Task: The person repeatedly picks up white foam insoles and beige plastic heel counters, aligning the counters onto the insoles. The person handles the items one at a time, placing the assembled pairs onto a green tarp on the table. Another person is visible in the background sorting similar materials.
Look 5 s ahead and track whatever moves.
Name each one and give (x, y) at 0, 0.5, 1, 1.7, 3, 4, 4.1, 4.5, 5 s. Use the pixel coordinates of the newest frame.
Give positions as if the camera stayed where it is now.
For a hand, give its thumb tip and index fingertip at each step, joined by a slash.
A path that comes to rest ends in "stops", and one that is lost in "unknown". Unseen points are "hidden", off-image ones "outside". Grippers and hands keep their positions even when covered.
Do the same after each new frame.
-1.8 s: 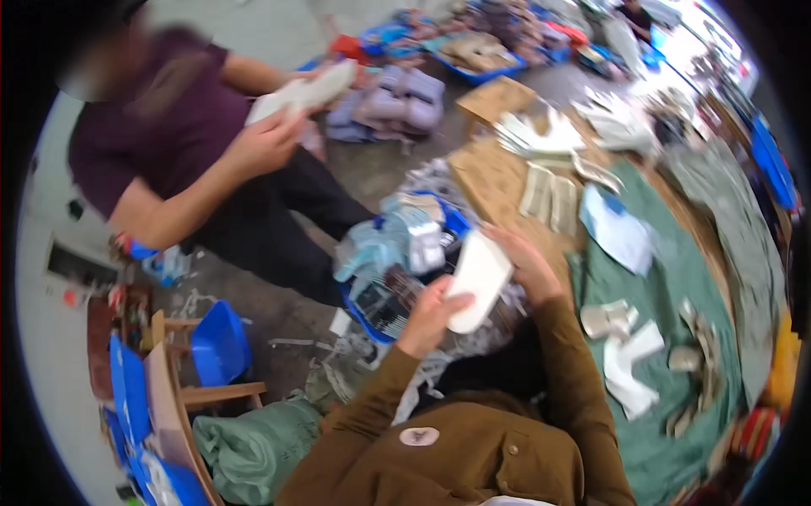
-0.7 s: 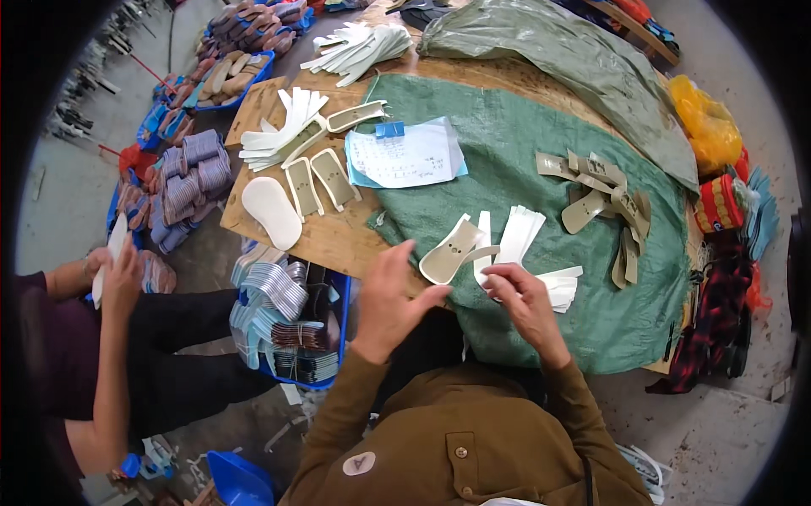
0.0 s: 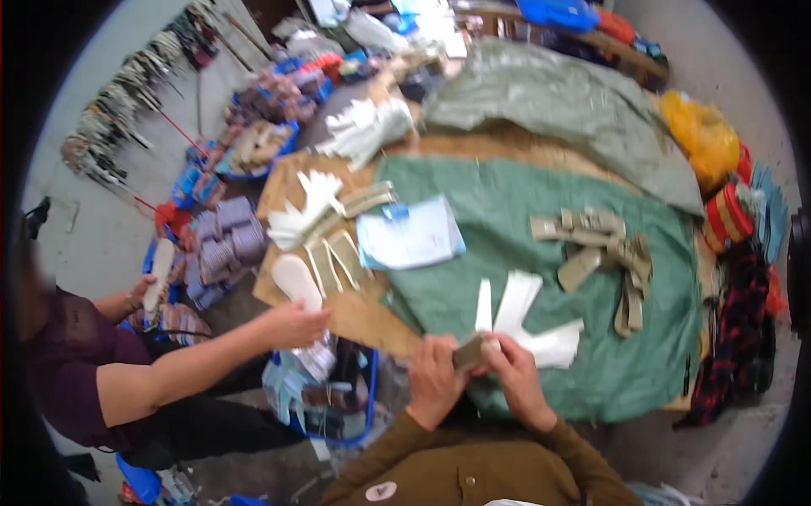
beige heel piece with white edging: (469, 353) (481, 348) (487, 362) (490, 403) (480, 398) (494, 397) (497, 407) (495, 384) (492, 380)
left hand: (473, 360)/(453, 343) (480, 364)/(474, 354) (479, 369)/(478, 353) (470, 405)/(475, 391) (463, 398)/(462, 384) (472, 396)/(477, 384) (476, 402)/(480, 389) (472, 388)/(475, 377) (471, 386)/(473, 374)
right hand: (489, 347)/(476, 341) (506, 343)/(493, 331) (517, 357)/(506, 350) (534, 344)/(524, 344) (498, 365)/(483, 367) (521, 360)/(503, 366) (525, 351)/(508, 357) (522, 361)/(502, 366) (539, 363)/(512, 367)

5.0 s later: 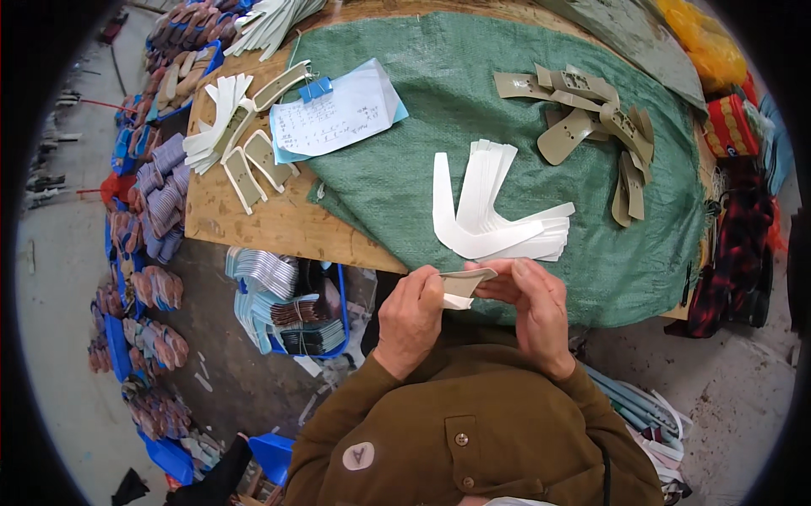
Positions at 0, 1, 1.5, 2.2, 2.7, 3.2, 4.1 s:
beige heel piece with white edging: (461, 286) (450, 301) (462, 280) (490, 339) (492, 325) (495, 278) (472, 269)
left hand: (437, 291)/(437, 277) (436, 251)/(449, 263) (428, 237)/(445, 235) (476, 337)/(459, 319) (478, 317)/(475, 332) (491, 285)/(495, 285) (470, 274)/(466, 265)
right hand: (522, 262)/(487, 266) (453, 253)/(464, 267) (468, 257)/(469, 266) (486, 325)/(489, 308) (494, 284)/(504, 287) (518, 221)/(497, 232) (487, 237)/(455, 223)

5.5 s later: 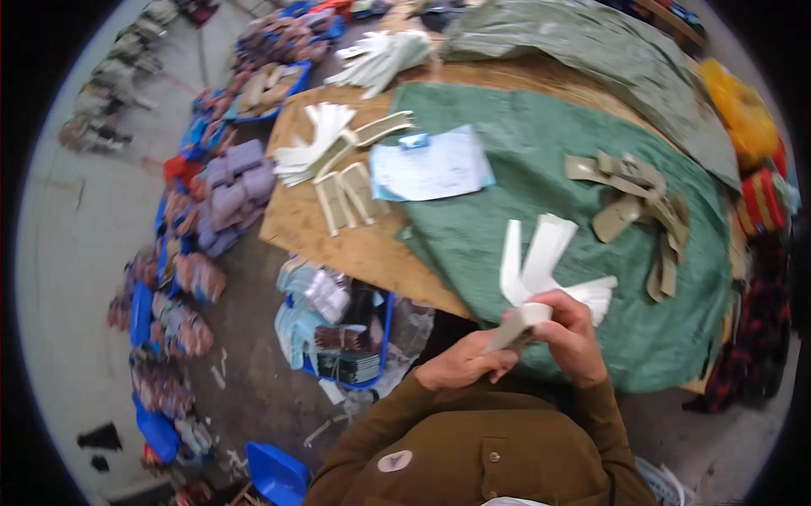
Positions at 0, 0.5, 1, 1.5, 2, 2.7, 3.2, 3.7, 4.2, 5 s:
beige heel piece with white edging: (517, 326) (332, 182) (351, 167) stops
white V-shaped strip: (513, 286) (524, 298) (533, 286) (532, 305) (527, 305) (527, 305) (539, 304) (551, 312) (546, 314) (524, 360)
beige plastic heel piece: (616, 218) (616, 218) (616, 218) (610, 211) (599, 289) (565, 306) (559, 321) (556, 341) (553, 329) (544, 329)
left hand: (512, 358)/(514, 361) (343, 196)/(323, 180) (509, 303)/(532, 304) (516, 283)/(532, 283) (512, 286)/(535, 273) (514, 289)/(540, 277) (521, 279)/(534, 284) (528, 326)/(529, 318) (522, 329)/(535, 311) (542, 290)/(541, 299)
right hand: (535, 326)/(525, 302) (566, 303)/(572, 283) (550, 309)/(552, 293) (607, 211)/(620, 223) (589, 302)/(593, 275) (552, 323)/(563, 291) (556, 335)/(566, 310) (554, 346)/(556, 329) (550, 337)/(554, 322) (526, 353)/(529, 322)

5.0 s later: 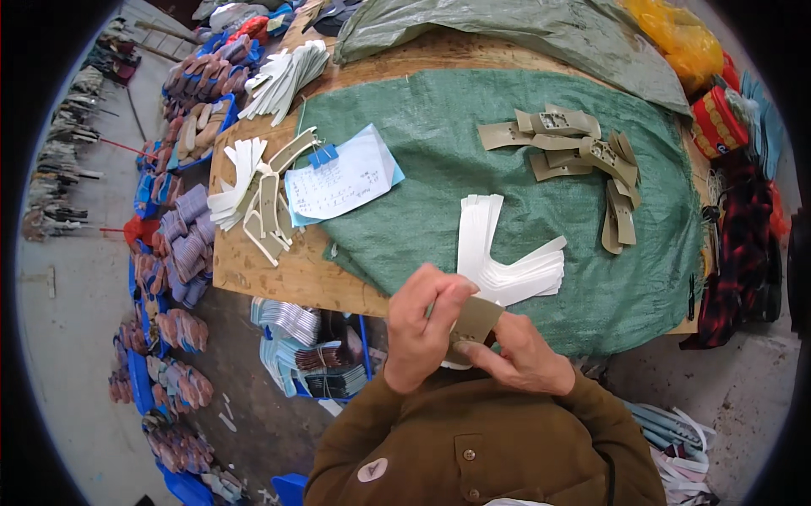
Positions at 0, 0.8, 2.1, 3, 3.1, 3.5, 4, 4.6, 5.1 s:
white V-shaped strip: (454, 363) (450, 307) (479, 328) (473, 359) (462, 369) (487, 346) (523, 377) (527, 319) (502, 247)
beige plastic heel piece: (473, 324) (471, 313) (482, 311) (477, 316) (466, 329) (470, 306) (489, 368) (487, 322) (483, 278)
left hand: (460, 285)/(464, 292) (470, 317)/(469, 289) (465, 309)/(464, 295) (473, 305)/(473, 302) (465, 286)/(462, 296) (440, 265)/(450, 281) (477, 364)/(462, 360) (477, 329)/(474, 337) (468, 294)/(474, 299)
right hand: (467, 349)/(463, 316) (467, 332)/(466, 290) (507, 293)/(486, 290) (491, 273)/(496, 298) (483, 274)/(488, 300) (476, 306)/(477, 309) (487, 346)/(490, 340) (503, 287)/(504, 297) (484, 280)/(462, 258)

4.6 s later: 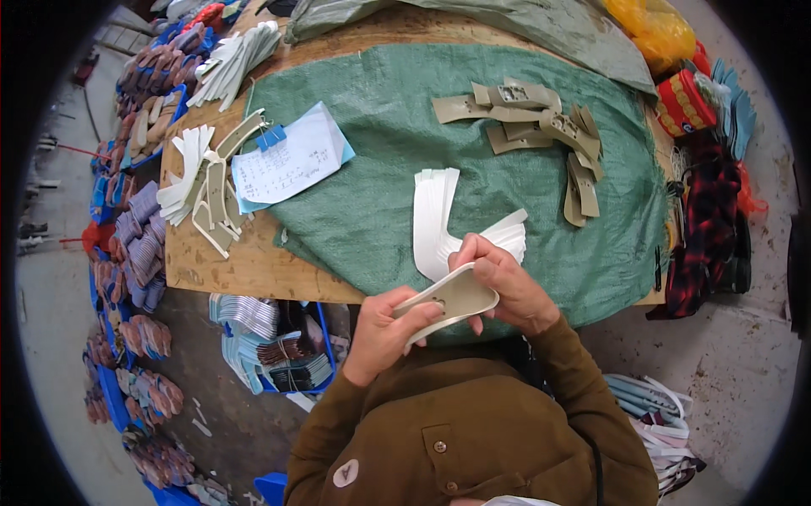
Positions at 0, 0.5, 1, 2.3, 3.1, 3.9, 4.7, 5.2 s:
white V-shaped strip: (492, 296) (460, 222) (448, 243) (256, 190) stops
beige plastic heel piece: (450, 301) (442, 256) (443, 293) (251, 223) stops
white V-shaped strip: hidden hidden hidden (446, 264) (449, 271) (431, 280) (440, 278) (432, 283)
beige plastic heel piece: hidden hidden hidden hidden hidden (559, 165) (592, 249) (492, 262)
left hand: (440, 309)/(437, 318) (427, 272)/(434, 278) (422, 281)/(467, 304) (414, 292)/(426, 292) (444, 263)/(464, 258) (420, 272)/(443, 263) (411, 261)/(445, 244) (412, 269)/(443, 250)
right hand: (465, 263)/(466, 274) (444, 256)/(419, 235) (450, 246)/(445, 249) (465, 274)/(467, 262) (595, 135)/(590, 112) (565, 182)/(570, 149) (609, 264)/(615, 259) (478, 284)/(481, 251)

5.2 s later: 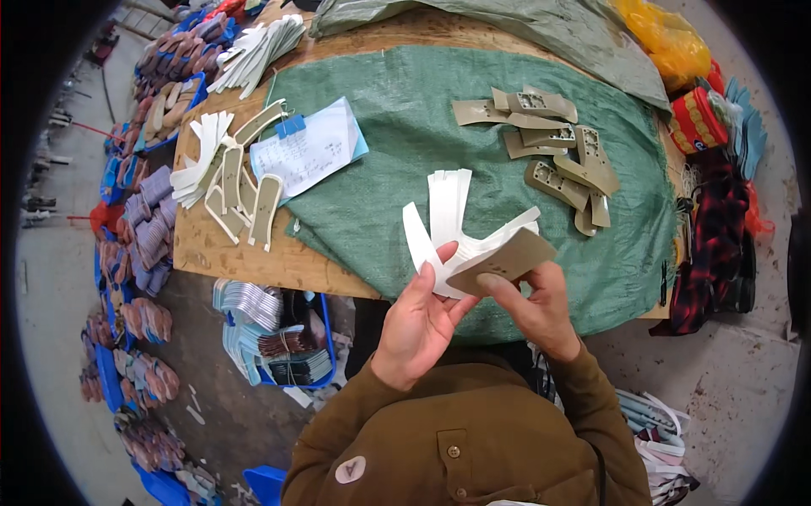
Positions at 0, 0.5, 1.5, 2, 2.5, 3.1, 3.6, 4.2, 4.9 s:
white V-shaped strip: (441, 281) (439, 280) (454, 280) (452, 282) (435, 323) (424, 295) (452, 315) (420, 305) (425, 328)
beige plastic heel piece: (502, 263) (487, 270) (470, 311) (467, 296) (470, 287) (467, 292) (482, 275) (439, 293) (441, 303)
left hand: (422, 265)/(453, 249) (423, 266)/(456, 250) (440, 295)/(440, 281) (440, 297)/(452, 276) (439, 265)/(462, 269) (453, 273)/(459, 274) (440, 265)/(455, 275) (445, 287)/(452, 248) (437, 296)/(430, 290)
right hand: (487, 284)/(491, 251) (475, 288)/(477, 261) (477, 311)/(471, 290) (470, 308)/(471, 280) (460, 312)/(460, 281) (454, 317)/(458, 291) (477, 299)/(474, 269) (483, 285)/(489, 240) (459, 277)/(451, 266)

